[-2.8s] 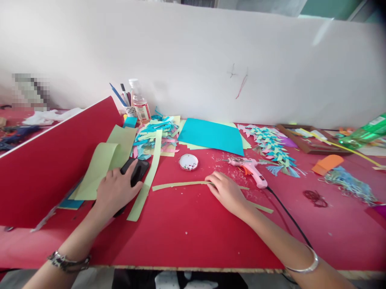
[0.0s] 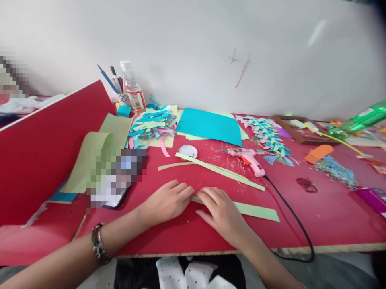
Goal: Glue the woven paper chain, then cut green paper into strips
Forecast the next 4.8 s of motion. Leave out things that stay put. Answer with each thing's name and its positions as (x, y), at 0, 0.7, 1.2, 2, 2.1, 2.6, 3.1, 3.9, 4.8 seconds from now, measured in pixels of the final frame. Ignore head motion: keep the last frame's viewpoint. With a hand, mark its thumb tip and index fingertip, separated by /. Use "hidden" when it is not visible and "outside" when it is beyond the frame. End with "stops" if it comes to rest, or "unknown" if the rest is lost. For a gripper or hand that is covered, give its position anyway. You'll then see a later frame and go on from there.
wide light green paper strip: (212, 203) (207, 199) (206, 198) (208, 197) (208, 198) (213, 197) (214, 196) (219, 198) (202, 203)
left hand: (190, 197)/(189, 197) (184, 204)/(184, 203) (182, 196)/(175, 201) (181, 196)/(175, 199) (181, 196)/(175, 198) (186, 210)/(190, 201) (200, 235)/(195, 201) (207, 238)/(204, 196) (198, 202)/(197, 205)
right hand: (201, 206)/(196, 197) (197, 204)/(194, 203) (195, 195)/(200, 201) (195, 194)/(200, 197) (195, 193)/(200, 197) (195, 193)/(200, 196) (203, 195)/(206, 198) (225, 194)/(229, 199) (209, 202)/(211, 207)

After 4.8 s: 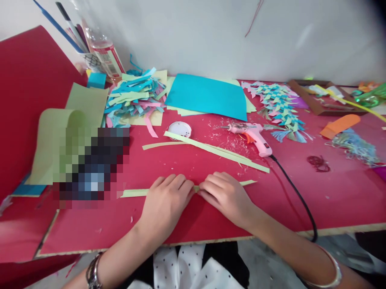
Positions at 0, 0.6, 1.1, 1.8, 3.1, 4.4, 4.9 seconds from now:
left hand: (189, 189)/(188, 192) (188, 189)/(185, 191) (189, 191)/(198, 183) unknown
right hand: (200, 189)/(204, 193) (216, 185)/(221, 189) (219, 183)/(223, 186) (229, 182)/(234, 185) (249, 182)/(243, 170) (215, 218)/(211, 185) (191, 226)/(191, 185)

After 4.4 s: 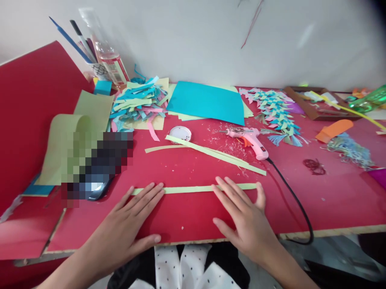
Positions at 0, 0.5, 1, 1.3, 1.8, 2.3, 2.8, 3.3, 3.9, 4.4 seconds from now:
wide light green paper strip: (193, 189) (192, 185) (194, 184) (191, 184) stops
left hand: (160, 233)/(166, 192) (165, 229)/(170, 190) (163, 222)/(170, 188) (185, 220)/(186, 187) (211, 225)/(203, 187) (213, 222)/(206, 185) (213, 222)/(207, 184) (213, 221)/(205, 186) (186, 217)/(183, 185) (162, 216)/(162, 184)
right hand: (214, 218)/(211, 187) (191, 226)/(192, 186) (218, 205)/(212, 181) (209, 208)/(207, 180) (217, 184)/(217, 184) (218, 178)/(221, 184) (241, 178)/(244, 185) (213, 207)/(208, 181) (210, 210)/(206, 182) unknown

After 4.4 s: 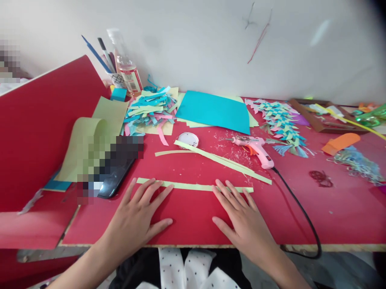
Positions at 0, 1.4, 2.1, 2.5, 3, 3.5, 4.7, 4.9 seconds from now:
wide light green paper strip: (195, 187) (191, 193) (192, 193) (201, 196) (190, 196) (148, 194) (201, 185) (203, 190)
left hand: (169, 217)/(170, 187) (167, 190)/(164, 189) (188, 197)/(177, 207) (173, 200)/(164, 222) (172, 200)/(169, 219) (183, 186)/(175, 193) (196, 187)/(185, 193) (196, 190)/(184, 201)

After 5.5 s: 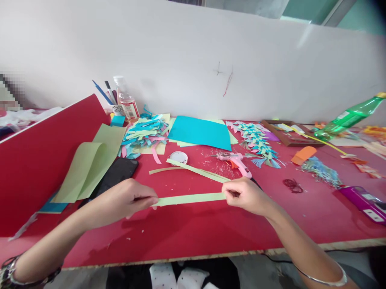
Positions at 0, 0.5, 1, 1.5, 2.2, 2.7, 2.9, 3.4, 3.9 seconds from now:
wide light green paper strip: (192, 198) (182, 202) (165, 203) (158, 197) (151, 203) (180, 192) (182, 187) (172, 193) (185, 194)
left hand: (152, 198)/(137, 208) (171, 200)/(164, 210) (172, 198)/(164, 207) (160, 194)/(150, 205) (176, 197)/(174, 203) (151, 188)/(145, 196) (135, 184)/(128, 190) (190, 191)/(183, 198) (183, 193)/(178, 201)
right hand: (231, 195)/(235, 201) (195, 198)/(191, 201) (206, 196)/(205, 202) (217, 183)/(214, 180) (185, 197)/(189, 203) (214, 189)/(221, 199) (231, 185)/(240, 196) (202, 189)/(202, 194) (210, 191)/(211, 197)

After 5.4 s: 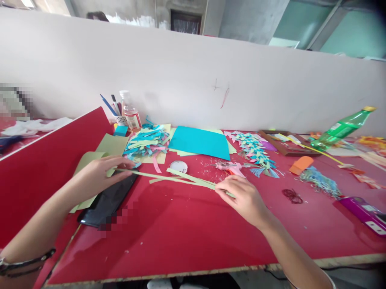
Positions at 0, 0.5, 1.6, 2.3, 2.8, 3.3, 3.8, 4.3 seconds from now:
wide light green paper strip: (175, 179) (190, 195) (172, 218) (168, 218) stops
left hand: (134, 174)/(134, 167) (188, 206)/(191, 193) (198, 216)/(192, 216) (198, 213)/(192, 215) (195, 218)/(204, 216) (193, 217)/(205, 216) (194, 217)/(204, 216) (197, 217)/(190, 216)
right hand: (219, 192)/(216, 195) (212, 207)/(207, 210) (207, 214)/(207, 217) (207, 211)/(211, 216) (208, 211)/(212, 215) (218, 211)/(221, 214) (224, 213)/(220, 209) (211, 227)/(201, 217)

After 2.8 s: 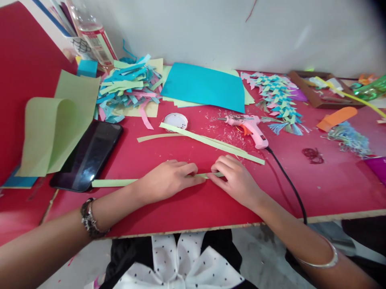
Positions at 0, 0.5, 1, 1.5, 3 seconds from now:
left hand: (193, 181)/(204, 178) (192, 180)/(205, 178) (193, 180)/(205, 178) (196, 180)/(187, 178) (167, 176)/(162, 181)
right hand: (209, 174)/(214, 177) (222, 172)/(225, 175) (229, 175)/(225, 171) (213, 190)/(201, 180) (199, 192)/(183, 181)

